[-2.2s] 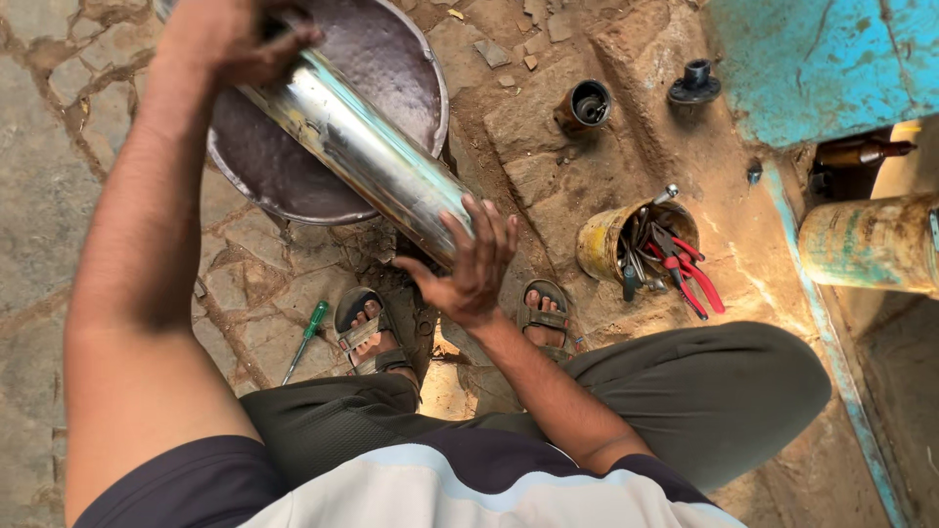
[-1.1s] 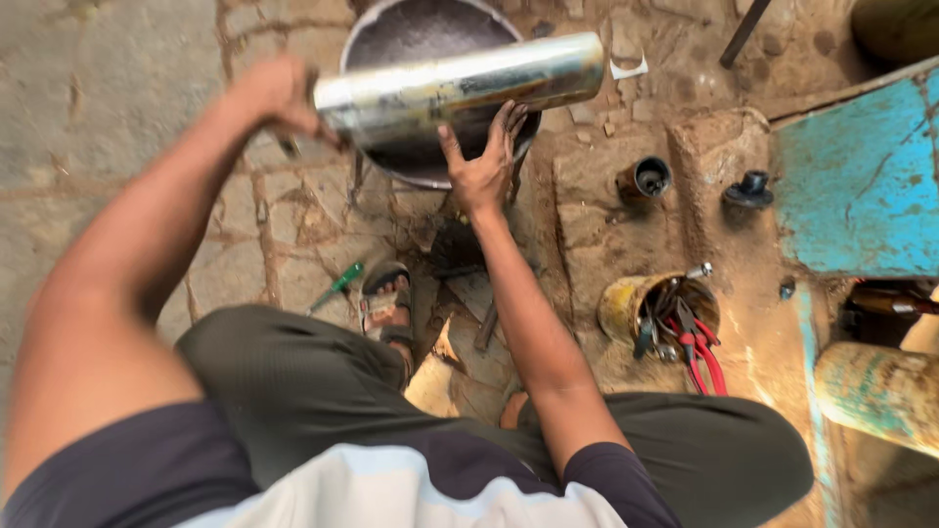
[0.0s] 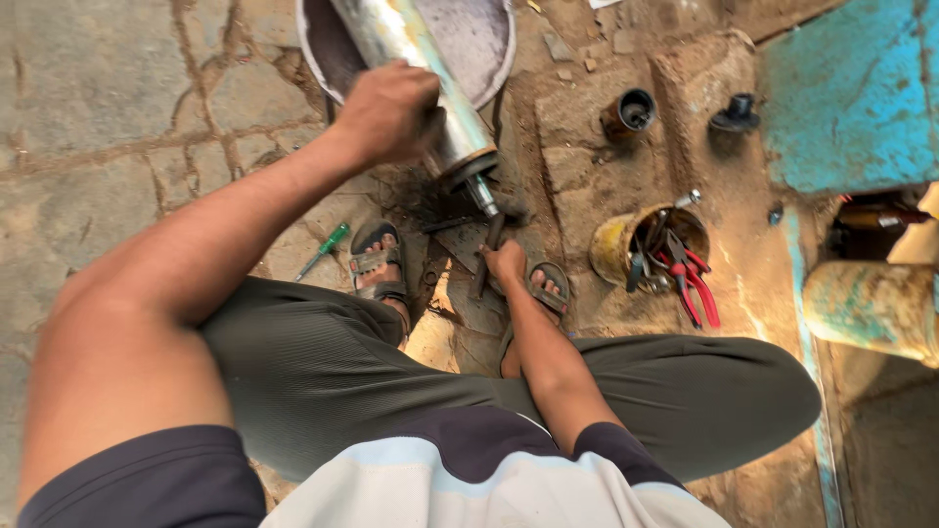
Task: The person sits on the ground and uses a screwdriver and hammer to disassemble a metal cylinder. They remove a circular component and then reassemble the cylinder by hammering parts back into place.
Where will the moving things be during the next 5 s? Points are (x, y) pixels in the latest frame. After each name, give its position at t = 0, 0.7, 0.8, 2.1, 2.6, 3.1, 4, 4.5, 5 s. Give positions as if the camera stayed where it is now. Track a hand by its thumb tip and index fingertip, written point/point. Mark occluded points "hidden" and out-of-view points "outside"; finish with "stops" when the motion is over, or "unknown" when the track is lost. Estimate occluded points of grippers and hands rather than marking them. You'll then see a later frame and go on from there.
shiny metal cylinder with shaft: (399, 53) (397, 47) (400, 48) (429, 44) (431, 33) (474, 5) outside outside outside
heavy hammer: (491, 238) (643, 107) (664, 75) (701, 71) (693, 136) (604, 155) (460, 189) (480, 155) (435, 229)
left hand: (433, 128)/(418, 108) (432, 111)/(451, 78) (430, 111)/(449, 79) (438, 107)/(472, 70) (436, 109)/(469, 70) (473, 94)/(537, 45) (466, 94)/(514, 47) (483, 76)/(519, 43) (484, 82)/(522, 32)
right hand: (475, 238)/(496, 247) (666, 101)/(633, 154) (682, 74)/(643, 125) (684, 93)/(641, 136) (707, 123)/(670, 164) (604, 196)/(614, 194) (486, 209)/(495, 220) (487, 213)/(495, 219) (494, 215)/(497, 223)

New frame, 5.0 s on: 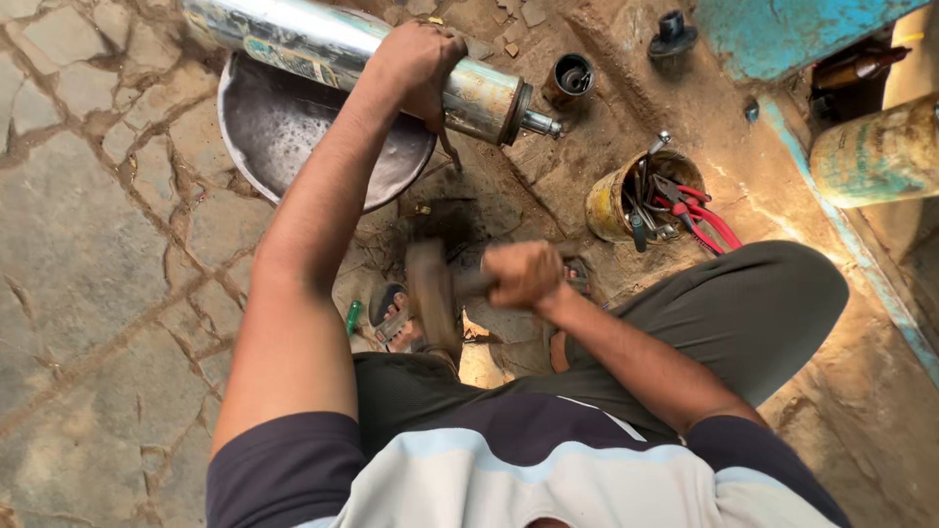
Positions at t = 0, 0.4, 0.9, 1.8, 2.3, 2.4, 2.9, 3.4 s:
shiny metal cylinder with shaft: (352, 56) (347, 62) (347, 70) (336, 96) (335, 92) (332, 93) (329, 105) (324, 110)
heavy hammer: (452, 290) (464, 308) (505, 256) (514, 177) (520, 190) (521, 246) (541, 164) (524, 239)
left hand: (434, 127)/(447, 66) (436, 115)/(439, 53) (429, 96)/(454, 25) (435, 127)/(441, 36) (447, 109)/(436, 19) (445, 107)/(429, 18) (434, 141)/(437, 47) (431, 133)/(430, 60)
right hand: (497, 244)/(503, 250) (497, 242)/(511, 247) (523, 203)/(536, 199) (530, 182)/(548, 196) (530, 186)/(544, 198) (529, 201)/(548, 214) (537, 166)/(544, 182) (520, 205)/(537, 210)

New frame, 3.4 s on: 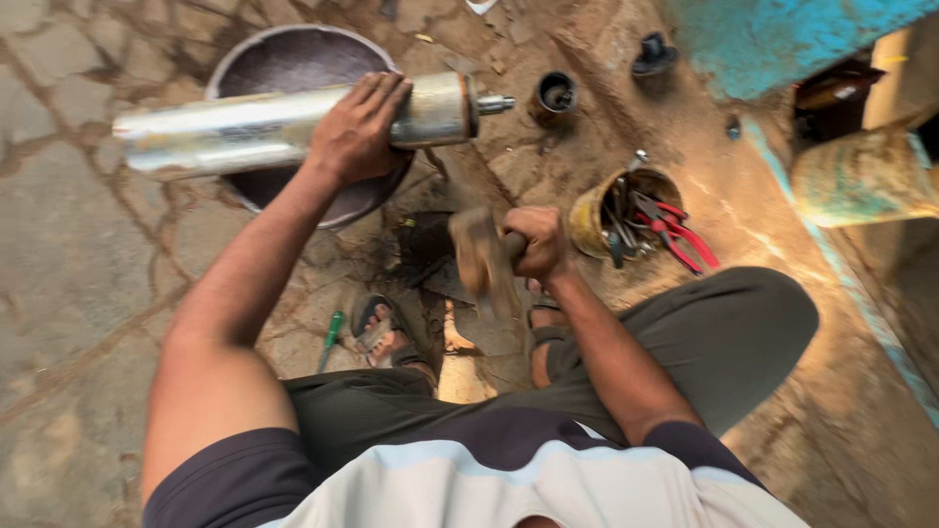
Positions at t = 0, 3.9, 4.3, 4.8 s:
shiny metal cylinder with shaft: (296, 128) (315, 135) (330, 135) (315, 129)
heavy hammer: (493, 257) (484, 278) (496, 258) (622, 29)
left hand: (405, 150)/(401, 80) (379, 171)/(369, 113) (374, 178)/(382, 107) (346, 174)/(363, 101)
right hand: (489, 223)/(507, 228) (466, 270)/(501, 256) (483, 247)/(487, 261) (569, 92)/(546, 124)

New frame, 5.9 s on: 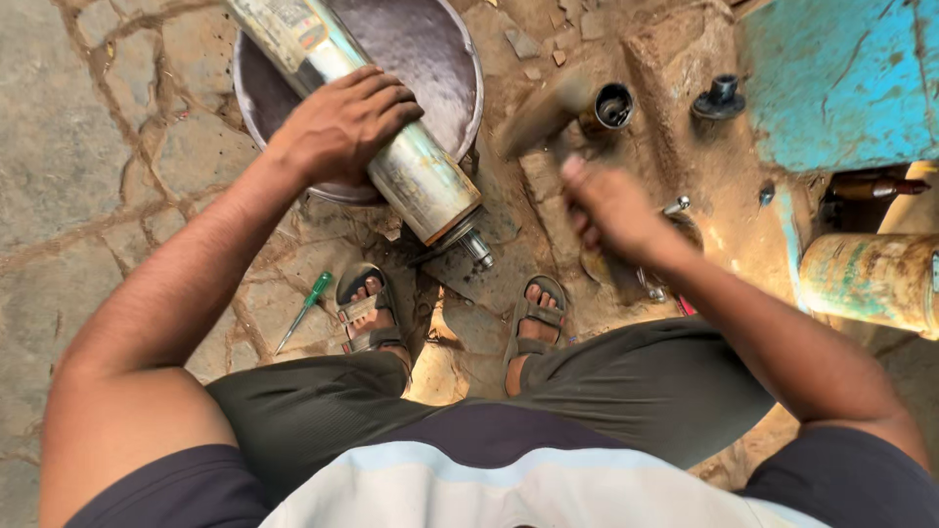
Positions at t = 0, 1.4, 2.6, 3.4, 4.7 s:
shiny metal cylinder with shaft: (355, 111) (366, 128) (407, 97) (404, 92) (391, 112)
heavy hammer: (569, 167) (610, 175) (562, 184) (511, 228) (611, 230)
left hand: (387, 131)/(416, 98) (363, 154)/(414, 103) (385, 137)/(448, 94) (390, 136)/(453, 96) (375, 143)/(425, 114)
right hand: (599, 147)/(591, 188) (615, 158)/(604, 206) (566, 194)/(562, 232) (520, 242)/(540, 241) (585, 234)/(548, 266)

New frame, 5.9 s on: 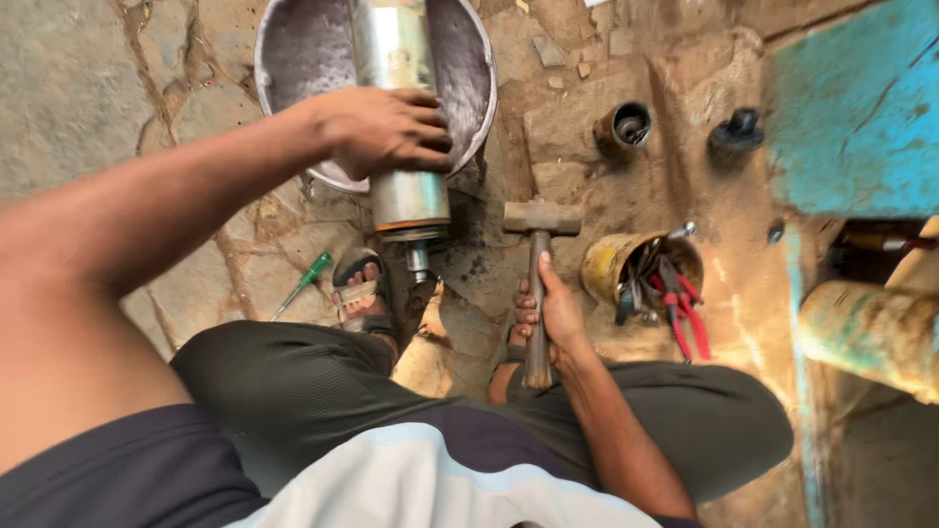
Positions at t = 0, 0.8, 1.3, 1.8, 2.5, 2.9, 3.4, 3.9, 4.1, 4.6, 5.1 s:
shiny metal cylinder with shaft: (399, 97) (418, 76) (408, 90) (406, 96) (401, 92) (420, 88) (429, 105) (425, 114) (422, 113) (421, 114) (421, 104)
heavy hammer: (540, 270) (697, 159) (678, 119) (712, 143) (487, 306) (524, 280) (492, 323) (471, 300) (474, 309) (473, 290) (470, 265)
left hand: (373, 166)/(448, 161) (420, 158)/(486, 104) (428, 138)/(470, 111) (420, 138)/(453, 119) (395, 158)/(445, 120) (391, 151)/(467, 128) (395, 149)/(470, 133) (400, 159)/(464, 135) stops
right hand: (549, 254)/(528, 289) (727, 154)/(681, 199) (685, 142)/(649, 177) (704, 142)/(658, 177) (497, 261)/(489, 291) (505, 281)/(495, 302) (492, 315)/(509, 316) (472, 290)/(492, 295) (469, 286)/(487, 295) (478, 273)/(491, 281) (476, 257)/(487, 264)

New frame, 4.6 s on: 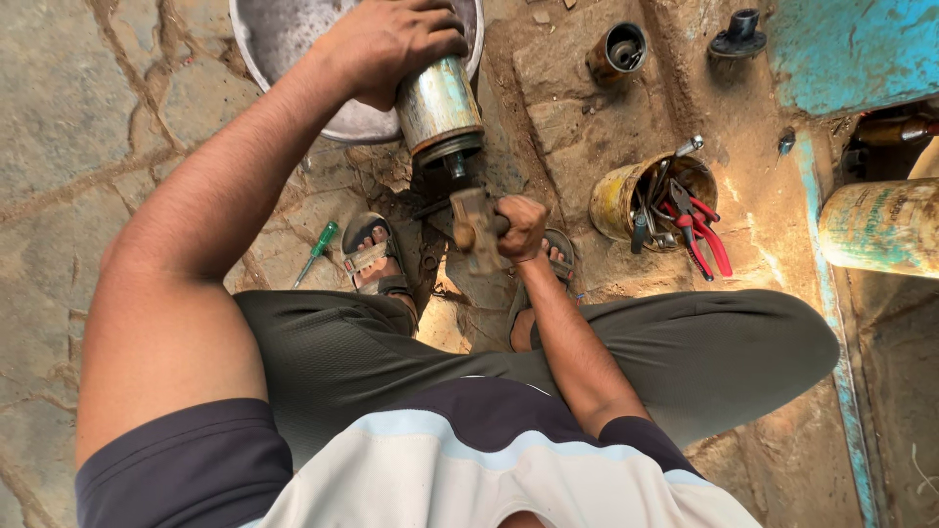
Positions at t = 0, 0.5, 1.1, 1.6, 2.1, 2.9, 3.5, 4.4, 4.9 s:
shiny metal cylinder with shaft: (411, 35) (410, 24) (394, 4) outside outside outside (353, 31) (363, 24) (362, 31)
heavy hammer: (486, 229) (480, 205) (496, 207) (488, 215) stops
left hand: (394, 92)/(459, 50) (393, 88)/(457, 48) (385, 89)/(433, 17) outside (366, 2)/outside (334, 44)/outside (317, 45)/outside outside outside
right hand: (489, 206)/(503, 214) (485, 192)/(497, 198) (490, 160)/(511, 161) (374, 67)/(376, 11) (395, 23)/outside (446, 1)/(497, 22) (494, 136)/(485, 155) (500, 148)/(492, 175) (542, 112)/(492, 93)

